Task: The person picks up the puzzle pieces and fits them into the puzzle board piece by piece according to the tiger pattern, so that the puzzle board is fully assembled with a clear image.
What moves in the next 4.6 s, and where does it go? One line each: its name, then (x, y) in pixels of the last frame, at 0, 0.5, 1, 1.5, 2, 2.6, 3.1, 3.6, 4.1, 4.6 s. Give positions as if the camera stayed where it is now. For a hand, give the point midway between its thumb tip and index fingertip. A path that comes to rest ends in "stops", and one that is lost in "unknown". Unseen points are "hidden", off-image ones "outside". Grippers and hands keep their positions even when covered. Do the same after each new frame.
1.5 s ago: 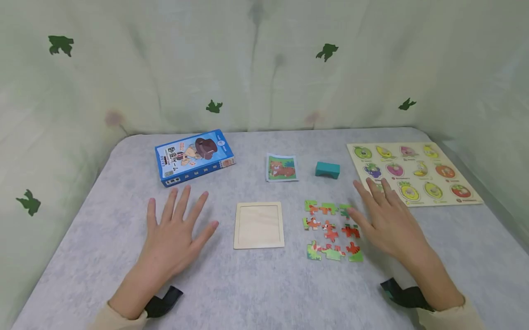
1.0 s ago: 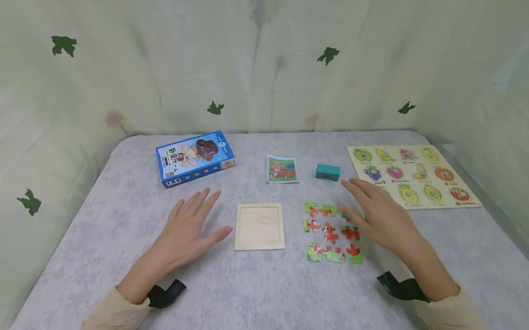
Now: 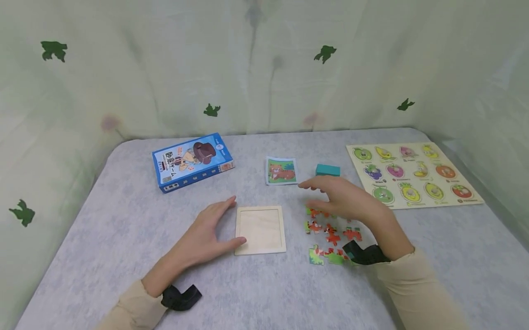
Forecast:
green and orange corner puzzle piece: (312, 211) (312, 211) (311, 208) (311, 209) (311, 210) (307, 208) (301, 205) (292, 201) (279, 203) (267, 208)
left hand: (234, 219) (236, 226) (237, 230) stops
right hand: (297, 198) (298, 206) (303, 210) (303, 212) (303, 212) (300, 210) (295, 206) (284, 202) (272, 205) (259, 209)

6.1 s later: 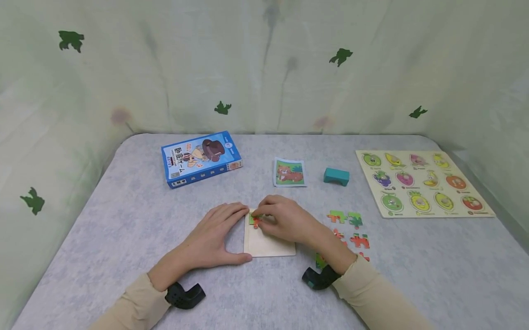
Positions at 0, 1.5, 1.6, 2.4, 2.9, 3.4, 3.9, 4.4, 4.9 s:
right hand: (248, 220) (259, 215) (261, 215) (279, 212) (296, 207) (309, 205) (318, 206) (325, 211) (328, 217)

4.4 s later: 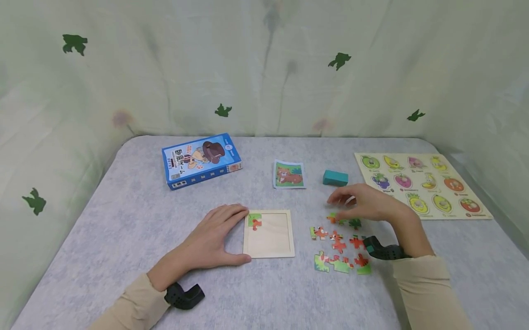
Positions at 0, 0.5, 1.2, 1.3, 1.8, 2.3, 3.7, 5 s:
green and orange edge puzzle piece: (336, 218) (335, 217) (335, 218) (335, 218) (336, 218) (334, 216) (316, 212) (282, 217)
right hand: (324, 212) (327, 218) (329, 220) (329, 220) (329, 220) (328, 219) (310, 214) (278, 217)

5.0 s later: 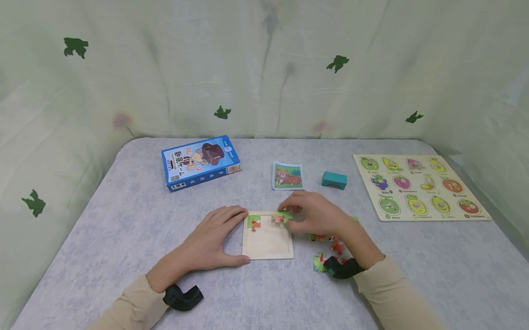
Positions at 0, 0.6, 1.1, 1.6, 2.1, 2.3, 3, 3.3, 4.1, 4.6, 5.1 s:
green and orange edge puzzle piece: (281, 218) (270, 221) stops
right hand: (277, 218) (266, 221) (263, 223) (261, 223) (262, 223) (262, 223) (260, 224) (262, 225) (266, 229) (273, 230) (289, 224)

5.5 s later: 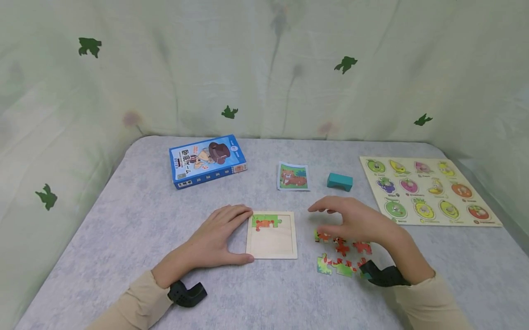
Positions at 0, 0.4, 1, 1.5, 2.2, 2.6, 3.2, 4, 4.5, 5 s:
green leafy corner puzzle piece: (358, 224) (358, 224) (358, 224) (358, 224) (356, 222) (353, 222) (349, 218) (343, 211) (336, 208) (331, 209)
right hand: (307, 221) (319, 217) (333, 216) (343, 218) (347, 225) (346, 224) (344, 221) (337, 214) (332, 211) (326, 211)

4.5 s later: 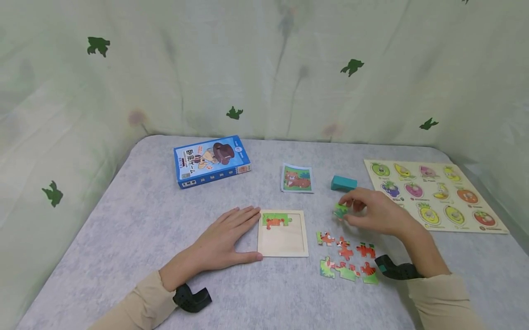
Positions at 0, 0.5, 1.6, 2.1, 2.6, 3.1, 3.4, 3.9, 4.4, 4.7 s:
green leafy corner puzzle piece: (341, 211) (335, 211) (323, 209) (314, 211) (305, 215) (298, 218) (296, 220) stops
right hand: (336, 213) (330, 213) (317, 211) (308, 213) (299, 216) (292, 219) (289, 222) stops

